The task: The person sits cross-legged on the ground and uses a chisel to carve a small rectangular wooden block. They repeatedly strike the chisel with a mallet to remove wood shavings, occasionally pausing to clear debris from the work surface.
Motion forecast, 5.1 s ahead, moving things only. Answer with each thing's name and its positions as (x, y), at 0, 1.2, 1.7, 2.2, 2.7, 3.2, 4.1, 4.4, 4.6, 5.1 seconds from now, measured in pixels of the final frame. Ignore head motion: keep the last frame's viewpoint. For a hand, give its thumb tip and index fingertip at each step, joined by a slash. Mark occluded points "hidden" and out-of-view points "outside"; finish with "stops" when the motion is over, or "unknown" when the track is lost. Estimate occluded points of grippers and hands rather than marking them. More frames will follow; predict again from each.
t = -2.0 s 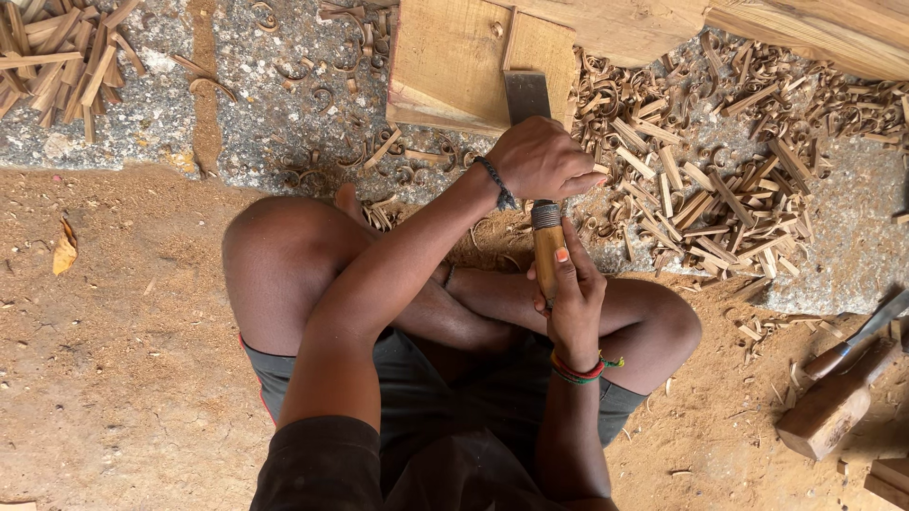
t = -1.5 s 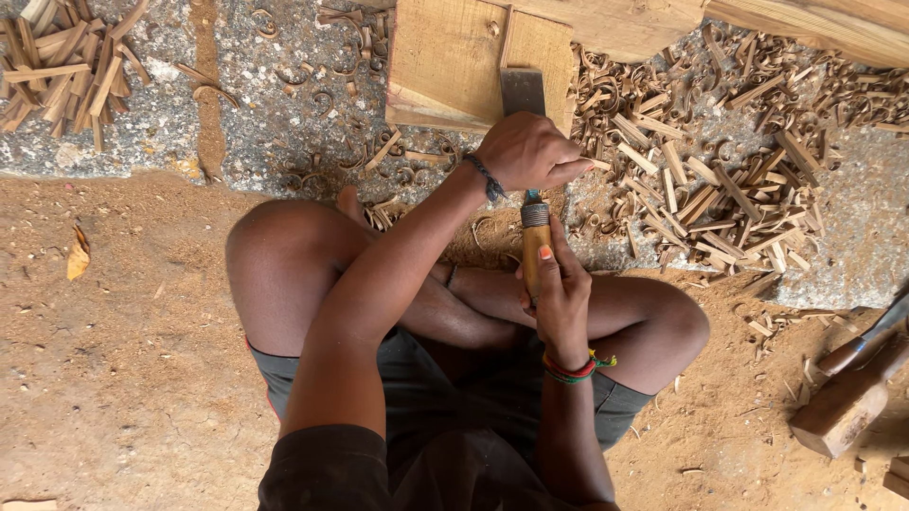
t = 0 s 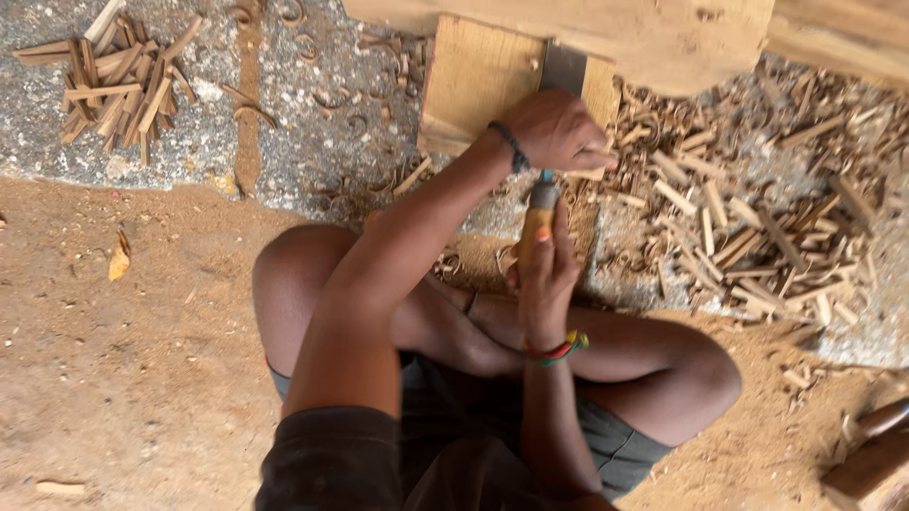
wide chisel with yellow wooden handle: (548, 170) (577, 247) (571, 254) (547, 240) (544, 234) (544, 222) (553, 187) (554, 194) (676, 261) (578, 240)
thin light wooden strip: hidden (543, 64) (554, 64) (554, 64) (554, 64) (554, 64) (554, 64) (554, 64) (554, 64) (519, 55)
left hand: (612, 168)/(569, 161) (534, 114)/(525, 81) (581, 158)/(569, 94) (620, 229)/(580, 209) (616, 205)/(572, 202) (617, 196)/(576, 189) (627, 184)/(600, 158) (622, 181)/(615, 162) (577, 147)/(567, 114) (519, 103)/(497, 94)
right hand: (547, 232)/(559, 201) (573, 312)/(589, 275) (575, 323)/(584, 284) (557, 313)/(564, 274) (548, 299)/(561, 262) (542, 292)/(558, 255) (544, 261)/(560, 220) (555, 269)/(563, 230) (637, 324)/(652, 281) (550, 307)/(586, 272)

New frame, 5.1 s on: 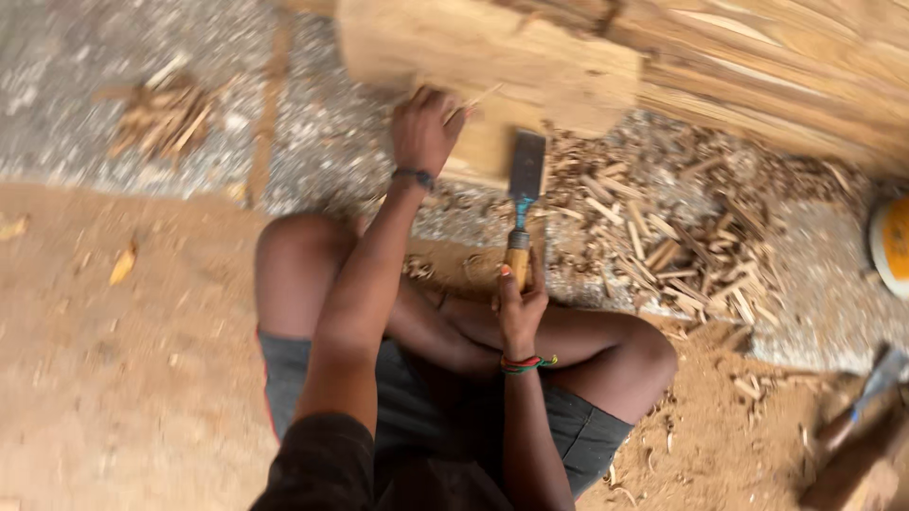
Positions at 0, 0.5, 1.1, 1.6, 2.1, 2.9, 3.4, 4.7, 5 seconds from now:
wide chisel with yellow wooden handle: (521, 213) (501, 229) (493, 241) (493, 241) (498, 239) (627, 276) (604, 288) (630, 287) (627, 287)
left hand: (468, 110)/(453, 103) (181, 108)/(162, 102) (520, 315)/(539, 219) (493, 213)/(515, 158) (313, 194)/(387, 176) (481, 132)/(450, 92) (564, 262)/(571, 245) (668, 269)/(665, 250) (656, 260)/(660, 245)
right hand: (505, 267)/(532, 245) (490, 285)/(523, 266) (500, 318)/(527, 229) (527, 338)/(512, 282) (483, 271)/(514, 246) (589, 300)/(596, 292) (565, 317)/(588, 303) (595, 310)/(605, 297) (594, 310)/(601, 297)

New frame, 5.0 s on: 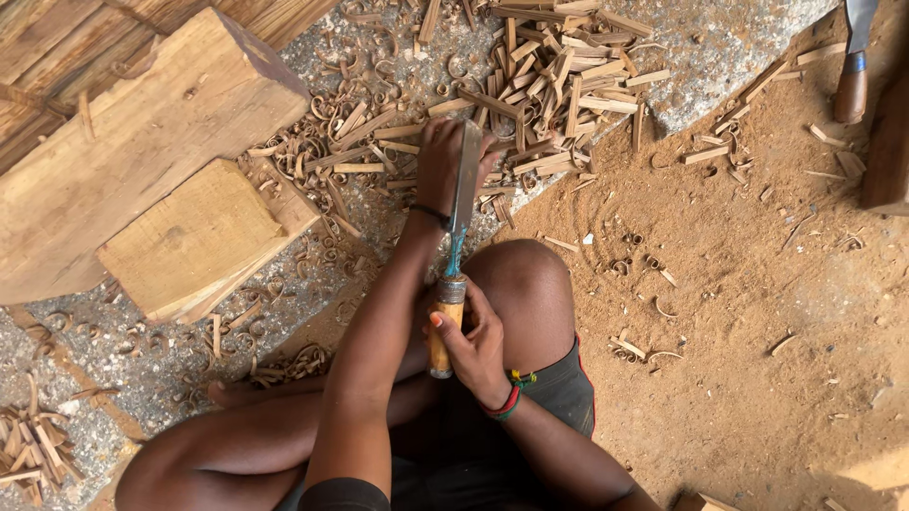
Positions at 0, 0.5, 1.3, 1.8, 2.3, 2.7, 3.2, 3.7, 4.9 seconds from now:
wide chisel with yellow wooden handle: (454, 255) (451, 270) (387, 283) (396, 269) (432, 265) (469, 260) (476, 252) (464, 261) (281, 288)
short pale wooden strip: hidden (303, 225) (285, 228) (275, 230) (394, 112) hidden hidden hidden hidden
thin brown wooden strip: hidden hidden hidden hidden hidden hidden hidden (344, 216) (210, 197)
left hand: (499, 159)/(491, 139) (298, 231)/(295, 220) (215, 227)/(208, 221) (277, 235)/(270, 232) (399, 133)/(375, 108) (518, 191)/(508, 167) (548, 153)/(536, 145) (326, 190)/(325, 185) (200, 199)/(193, 192)
right hand: (436, 316)/(449, 278) (438, 324)/(447, 301) (396, 333)/(426, 293) (396, 327)/(413, 292) (417, 326)/(435, 286) (447, 324)/(466, 284) (458, 317)/(473, 281) (451, 314)/(462, 287) (327, 316)/(331, 291)

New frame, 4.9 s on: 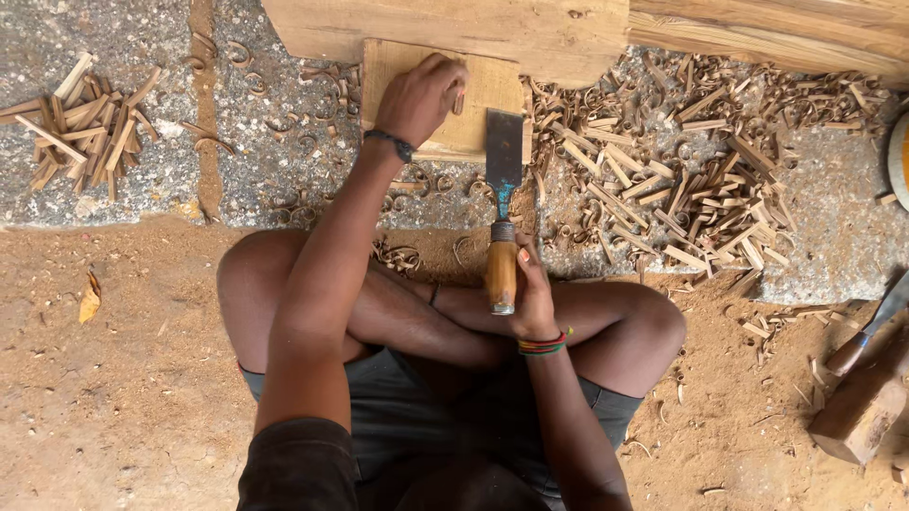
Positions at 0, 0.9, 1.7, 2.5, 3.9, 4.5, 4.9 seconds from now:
wide chisel with yellow wooden handle: (503, 206) (506, 216) (498, 208) (494, 205) (489, 167) (490, 160) (576, 170)
left hand: (459, 84)/(458, 74) (475, 117)/(462, 61) (551, 209)/(522, 208) (550, 204)/(523, 204) (547, 167)/(515, 165) (550, 153)/(519, 146) (591, 211)/(581, 198)
right hand: (521, 253)/(510, 233) (496, 273)/(514, 246) (514, 260)/(515, 232) (510, 256)/(511, 230) (494, 214)/(503, 192) (491, 207)/(498, 184) (571, 231)/(564, 210)

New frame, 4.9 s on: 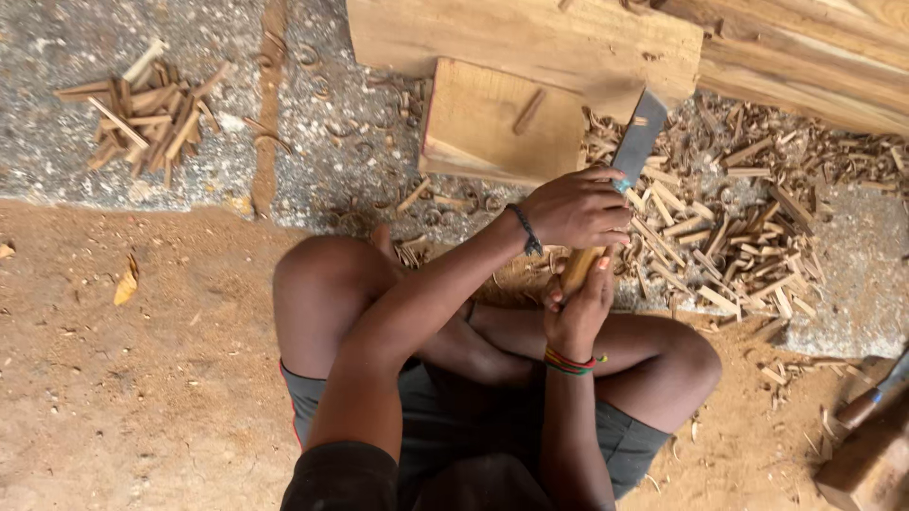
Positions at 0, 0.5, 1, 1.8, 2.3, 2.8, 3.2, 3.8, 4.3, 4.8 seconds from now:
wide chisel with yellow wooden handle: (614, 196) (614, 249) (569, 237) (590, 228) (551, 224) (545, 221) (536, 218) (539, 217) (549, 219) (536, 216)
thin brown wooden strip: (528, 111) (520, 115) (518, 98) (526, 89) stops
left hand: (623, 237)/(613, 223) (509, 147)/(507, 112) (501, 128)/(493, 106) (574, 166)/(565, 103) (601, 228)/(558, 217) (597, 220)/(556, 215) (586, 224)/(548, 213) (587, 209)/(552, 208) (595, 203)/(559, 211) (582, 214)/(548, 210)
right hand: (607, 257)/(598, 235) (611, 301)/(618, 276) (574, 286)/(578, 261) (593, 281)/(600, 255) (565, 276)/(567, 249) (562, 270)/(563, 245) (542, 265)/(547, 240) (545, 261)/(551, 239) (562, 260)/(570, 238) (539, 259)/(546, 238)

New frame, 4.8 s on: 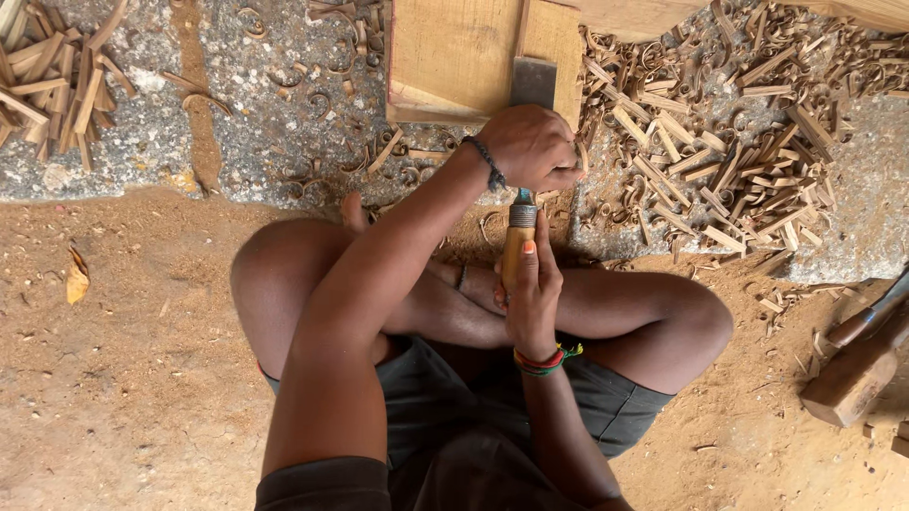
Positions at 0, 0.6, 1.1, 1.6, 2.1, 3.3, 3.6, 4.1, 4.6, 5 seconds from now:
wide chisel with yellow wooden handle: (525, 185) (529, 172) (537, 144) (589, 170) (547, 197) (528, 153) (537, 148) (598, 154) (599, 200) (590, 198)
thin brown wooden strip: (523, 27) (523, 27) (523, 27) (523, 27) (523, 27) (523, 27) (523, 27) (523, 27) (506, 38) (517, 32)
left hand: (578, 178)/(539, 173) (581, 181)/(537, 161) (599, 146)/(557, 131) (656, 178)/(619, 168) (609, 197)/(576, 193) (592, 153)/(555, 149) (600, 156)/(553, 143) (593, 183)/(585, 167) (503, 87)/(492, 31) (501, 60)/(498, 15)
right hand: (530, 243)/(537, 211) (537, 228)/(541, 197) (547, 203)/(550, 170) (602, 242)/(595, 203) (569, 257)/(566, 222) (543, 206)/(544, 176) (542, 198)/(545, 167) (607, 223)/(594, 192) (605, 260)/(606, 226) (597, 258)/(601, 223)

